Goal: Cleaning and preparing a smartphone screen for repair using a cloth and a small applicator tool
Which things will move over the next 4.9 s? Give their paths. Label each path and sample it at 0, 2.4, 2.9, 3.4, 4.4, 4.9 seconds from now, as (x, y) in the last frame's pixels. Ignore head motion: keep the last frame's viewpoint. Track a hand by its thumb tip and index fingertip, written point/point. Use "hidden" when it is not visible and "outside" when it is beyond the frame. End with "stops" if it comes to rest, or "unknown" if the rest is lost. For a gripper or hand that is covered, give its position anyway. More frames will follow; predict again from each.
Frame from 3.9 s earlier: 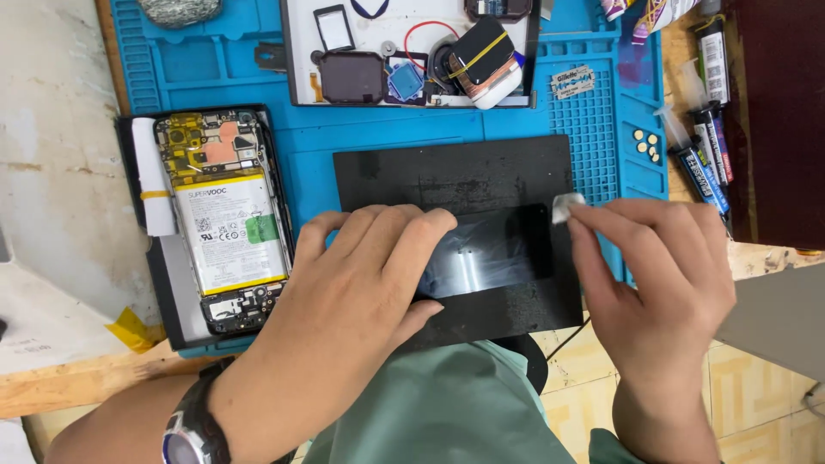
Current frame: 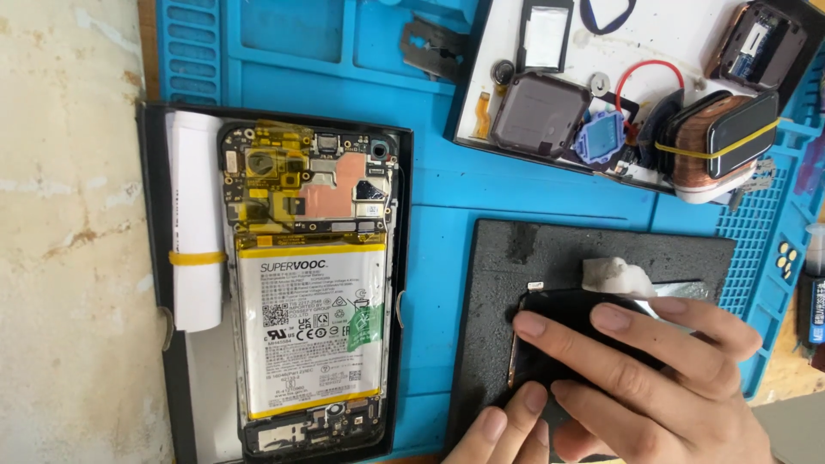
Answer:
right hand: (549, 417)/(559, 392) (562, 389)/(546, 396) (557, 399)/(541, 405) (569, 411)/(546, 403) (567, 451)/(546, 375) (556, 455)/(537, 319)

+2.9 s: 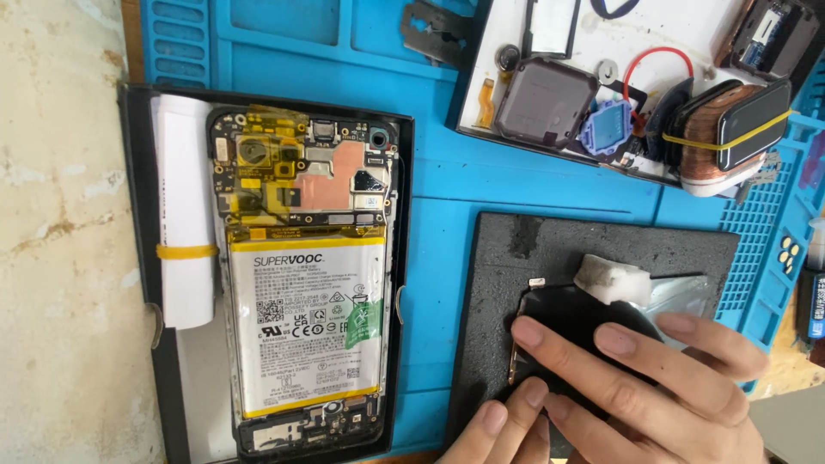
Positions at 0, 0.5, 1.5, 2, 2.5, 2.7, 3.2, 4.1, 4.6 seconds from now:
right hand: (564, 393)/(547, 399) (576, 406)/(552, 397) (575, 445)/(553, 369) (564, 450)/(544, 312) outside/(544, 312) outside/(536, 329) (579, 454)/(538, 376) outside/(532, 376) outside/(540, 361)

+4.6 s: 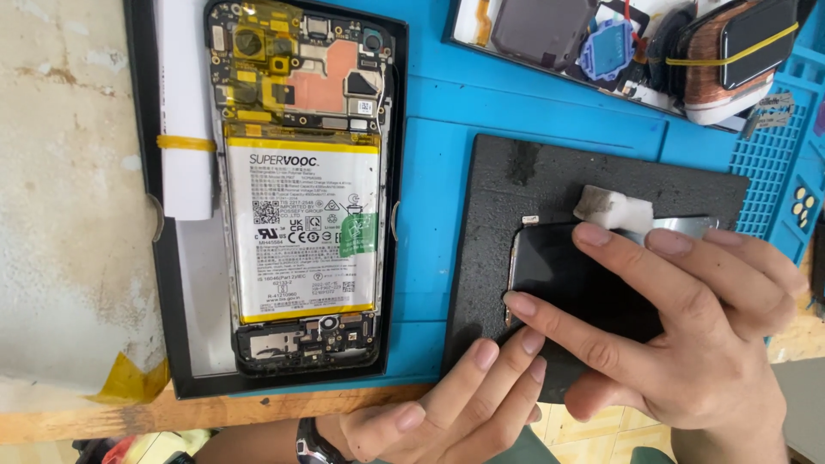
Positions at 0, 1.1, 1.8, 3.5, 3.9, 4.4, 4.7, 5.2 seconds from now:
small white cleaning cloth: (614, 209) (594, 282) (529, 291) hidden (629, 297) (580, 296) (588, 271) (534, 304)
left hand: (529, 419)/(535, 354) (528, 422)/(538, 368) (511, 423)/(531, 368) outside/(582, 437) (560, 455)/(560, 386) (548, 425)/(553, 365) (542, 413)/(549, 362) (520, 417)/(543, 358)
right hand: (563, 417)/(519, 297) (603, 284)/(629, 265) (547, 306)/(530, 300) unknown

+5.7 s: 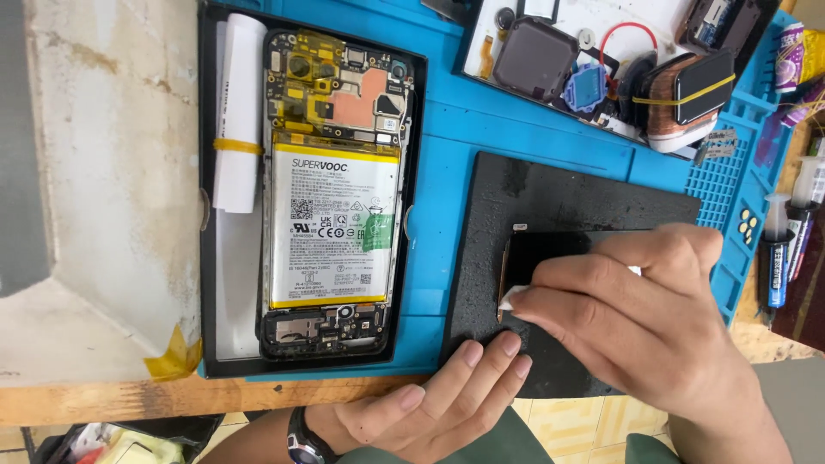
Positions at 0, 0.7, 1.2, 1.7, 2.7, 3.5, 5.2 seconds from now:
small white cleaning cloth: (512, 299) (515, 287) (517, 287) (515, 305) (528, 246) (573, 254) (517, 237)
left hand: (500, 403)/(522, 357) (494, 409)/(521, 358) (493, 414)/(524, 361) (497, 416)/(523, 362) (490, 426)/(524, 367) (489, 424)/(527, 372) (499, 413)/(523, 381)
right hand: (536, 299)/(518, 287) (535, 306)/(517, 296) (542, 315)/(516, 300) (545, 312)/(525, 302) (541, 254)/(539, 257) (574, 260)/(580, 261) (548, 273)/(520, 242)

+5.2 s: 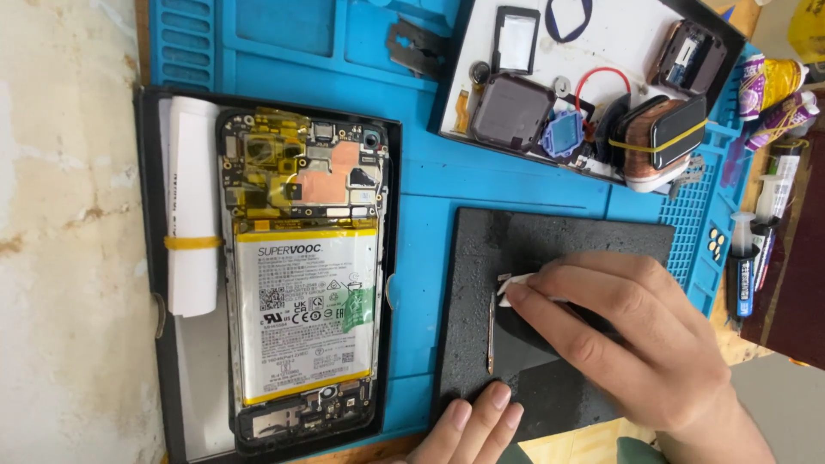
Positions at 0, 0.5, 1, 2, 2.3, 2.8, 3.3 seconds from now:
small white cleaning cloth: (513, 287) (515, 327) (518, 335) (518, 346) (517, 331) (539, 358) (545, 373)
left hand: (496, 447)/(519, 414) (485, 459)/(520, 417) (476, 463)/(517, 414) outside/(523, 418) outside/(525, 416) outside/(533, 414) outside/(524, 443)
right hand: (548, 328)/(516, 292) (552, 368)/(514, 326) (552, 379)/(520, 340) (559, 383)/(520, 346) (557, 364)/(522, 332) (579, 392)/(541, 363) (591, 409)/(555, 368)

